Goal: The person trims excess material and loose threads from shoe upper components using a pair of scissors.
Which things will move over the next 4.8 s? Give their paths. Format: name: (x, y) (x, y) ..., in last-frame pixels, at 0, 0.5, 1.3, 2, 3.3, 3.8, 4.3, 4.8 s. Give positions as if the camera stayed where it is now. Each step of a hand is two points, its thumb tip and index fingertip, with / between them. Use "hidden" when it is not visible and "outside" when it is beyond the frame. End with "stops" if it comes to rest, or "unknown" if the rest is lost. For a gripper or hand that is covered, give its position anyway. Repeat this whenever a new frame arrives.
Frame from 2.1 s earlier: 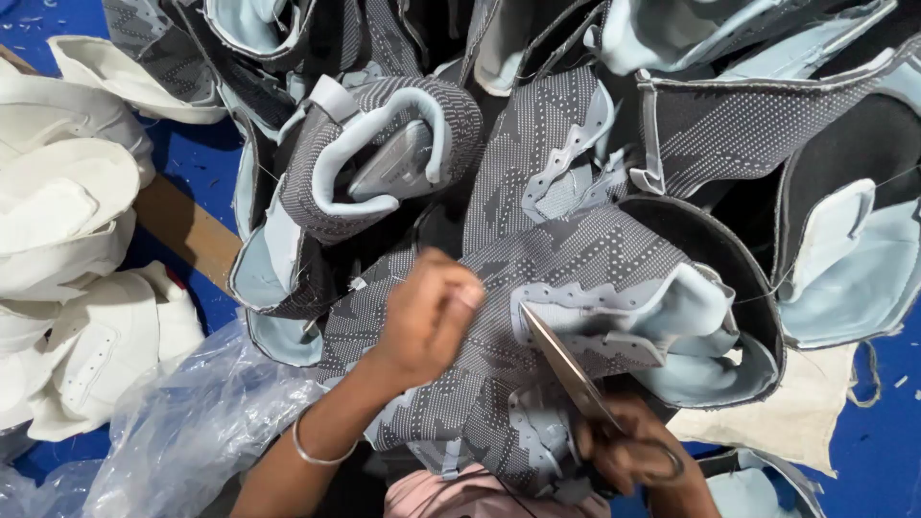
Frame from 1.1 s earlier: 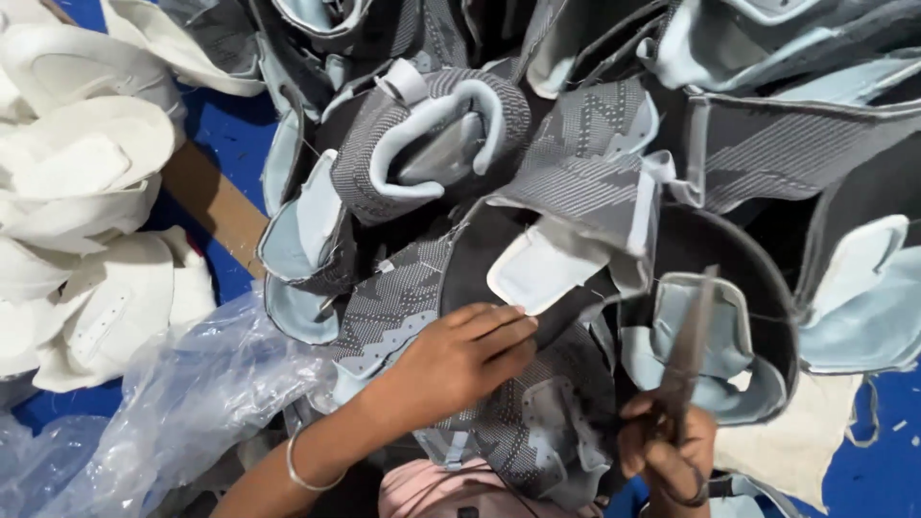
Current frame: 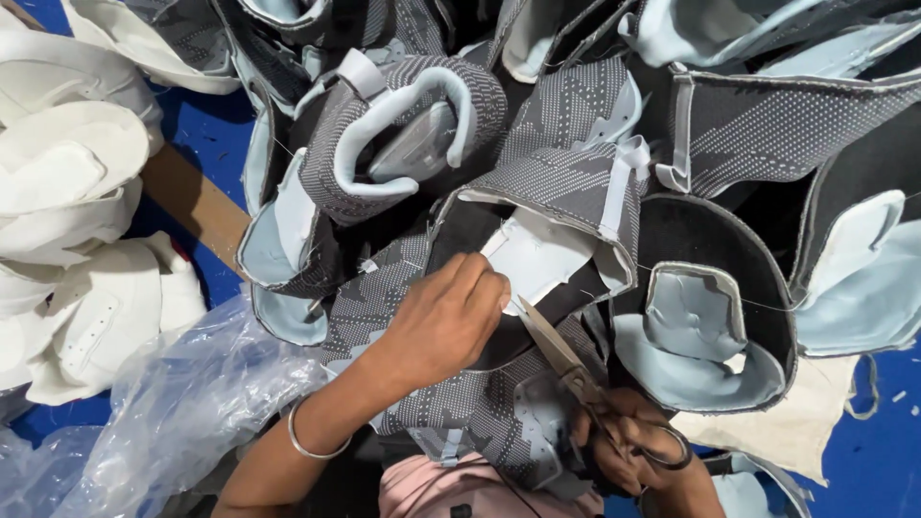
metal scissors: (587, 388) (584, 363) (562, 369) (581, 348) (602, 378) (614, 383) (589, 382) (583, 375)
grey knit shoe upper with pale blue lining: (535, 252) (530, 251) (534, 252) (544, 242) (515, 237) (525, 252) stops
left hand: (502, 300)/(494, 295) (436, 238)/(416, 206) (344, 234)/(342, 236) (531, 233)/(521, 228) (515, 291)/(524, 273) (521, 305)/(533, 283) (527, 285)/(513, 279) (521, 287)/(509, 281)
right hand: (637, 423)/(582, 432) (619, 419)/(588, 370) (574, 438)/(558, 421) (614, 397)/(563, 398) (629, 433)/(585, 418) (649, 440)/(601, 429) (631, 432)/(579, 424) (611, 419)/(577, 419)

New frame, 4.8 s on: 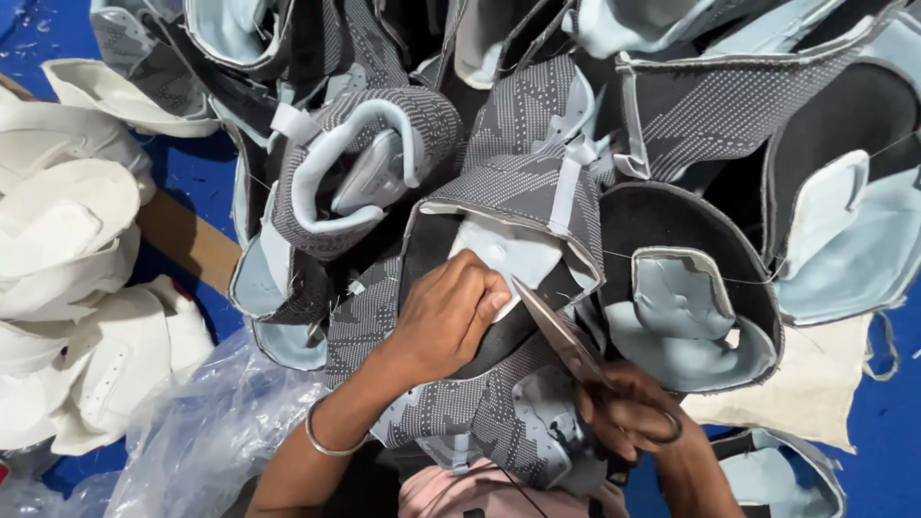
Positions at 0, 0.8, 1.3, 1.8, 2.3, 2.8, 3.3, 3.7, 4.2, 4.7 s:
metal scissors: (587, 367) (657, 290) (624, 293) (641, 312) (625, 292) (628, 332) (574, 341) (549, 271) (587, 238) (622, 351)
grey knit shoe upper with pale blue lining: (504, 252) (521, 209) (492, 193) (509, 196) (508, 242) (520, 245) (503, 252) (500, 238) (516, 235) (521, 224)
left hand: (502, 293)/(492, 288) (495, 343)/(499, 330) (468, 288)/(390, 214) (422, 322)/(410, 306) (520, 409)/(536, 380) (505, 283)/(530, 242) (502, 252)/(479, 237) (493, 260)/(466, 236) (511, 308)/(493, 270) (487, 269)/(466, 225)
right hand: (619, 410)/(588, 412) (652, 368)/(620, 329) (588, 345)/(584, 312) (601, 366)/(601, 328) (581, 328)/(585, 301) (586, 387)/(588, 348) (542, 404)/(547, 352) (511, 323)/(531, 270) (551, 277)/(575, 246) (617, 419)/(590, 359)

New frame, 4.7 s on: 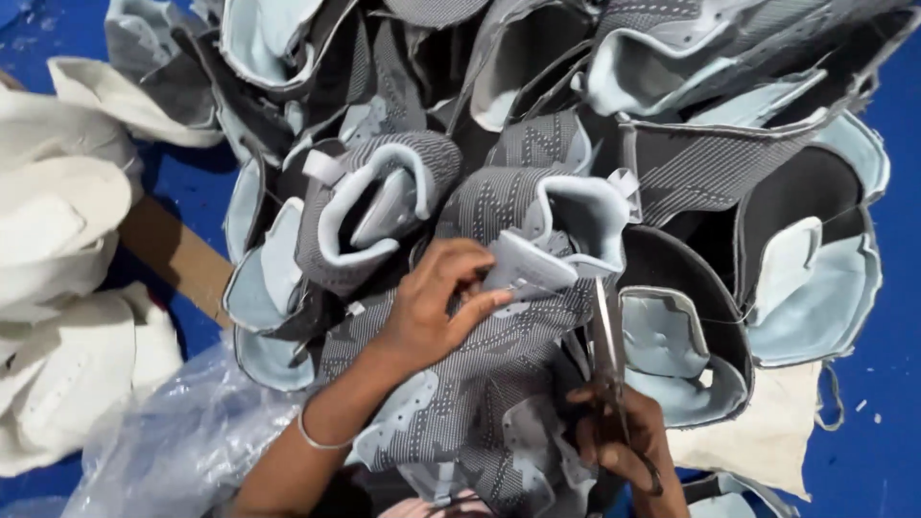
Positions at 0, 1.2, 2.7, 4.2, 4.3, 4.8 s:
metal scissors: (612, 388) (605, 414) (635, 363) (657, 289) (660, 285) (745, 296)
grey knit shoe upper with pale blue lining: (525, 259) (528, 268) (532, 249) (538, 263) (537, 265) (571, 267)
left hand: (501, 298)/(485, 254) (548, 333)/(580, 325) (549, 289)/(569, 227) (478, 280)/(475, 251) (485, 281)/(479, 245) (541, 300)/(558, 224)
right hand: (606, 453)/(578, 394) (629, 488)/(593, 447) (635, 435)/(619, 390) (583, 312)/(619, 295) (576, 321)/(622, 294) (667, 312)/(691, 294)

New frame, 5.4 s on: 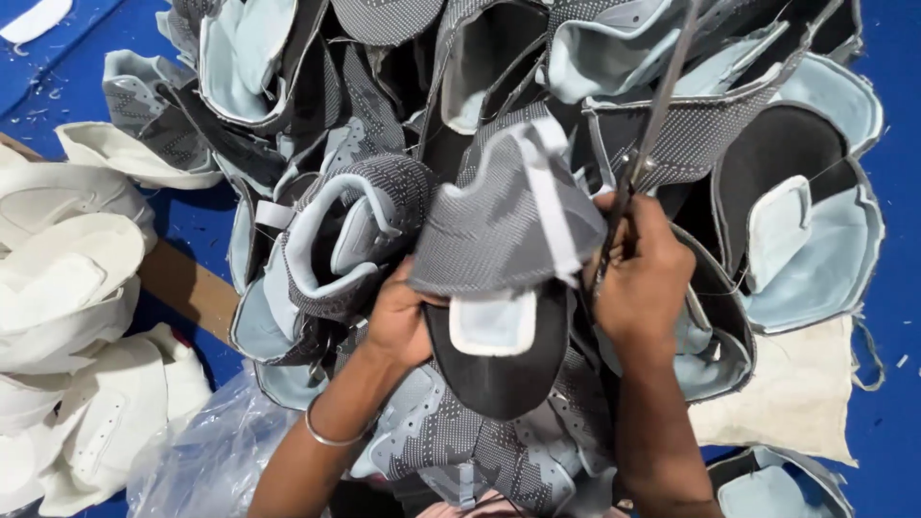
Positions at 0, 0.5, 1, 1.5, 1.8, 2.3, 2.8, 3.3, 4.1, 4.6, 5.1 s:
metal scissors: (638, 165) (625, 164) (615, 179) (592, 373) (575, 359) (579, 349) (579, 359) (580, 360) (604, 384) (611, 391) (607, 376)
grey knit shoe upper with pale blue lining: (507, 266) (482, 268) (496, 278) (493, 287) (495, 286) (499, 282) (500, 284) (501, 284) (477, 277) (476, 282) (477, 299)
left hand: (449, 302)/(477, 261) (434, 306)/(443, 246) (453, 272)/(460, 233) (501, 307)/(500, 284) (495, 284)/(491, 270) (500, 283)/(492, 269) (505, 284)/(499, 264) (503, 283)/(497, 270) (446, 302)/(445, 286) (455, 302)/(428, 296) (518, 354)/(495, 331)
right hand: (595, 233)/(606, 205) (559, 226)/(583, 204) (578, 232)/(608, 214) (607, 434)/(578, 407) (606, 403)/(570, 401) (606, 382)/(577, 389) (603, 410)/(576, 404) (630, 388)/(585, 406) (612, 435)/(594, 420) (597, 439)/(596, 417) (579, 416)/(595, 399)

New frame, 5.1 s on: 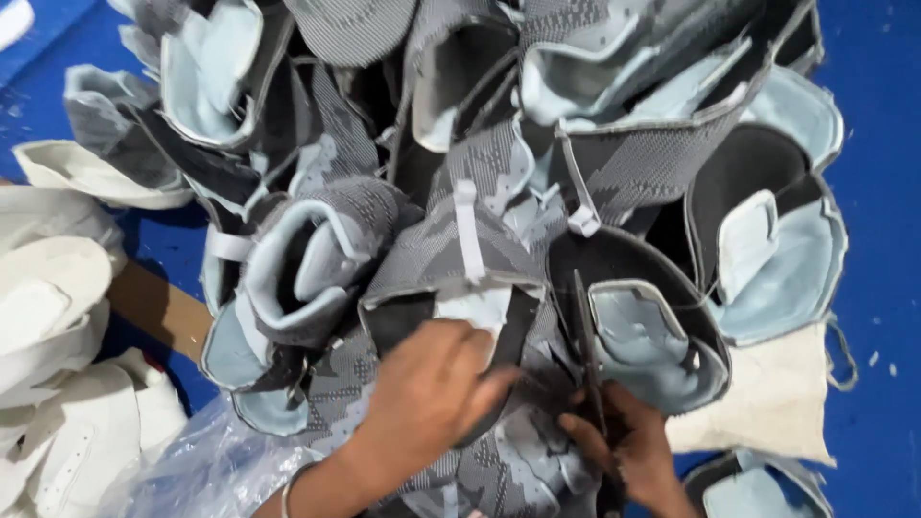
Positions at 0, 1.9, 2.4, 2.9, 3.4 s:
metal scissors: (593, 381) hidden hidden (627, 308) (629, 289)
grey knit shoe upper with pale blue lining: (458, 309) hidden hidden hidden (490, 297)

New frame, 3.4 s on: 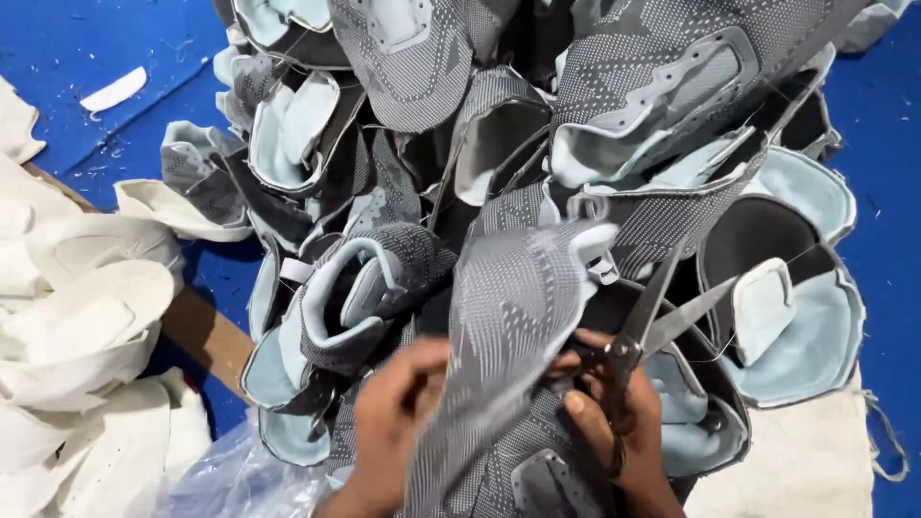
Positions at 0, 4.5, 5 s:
grey knit shoe upper with pale blue lining: (504, 345) (497, 312) (493, 309)

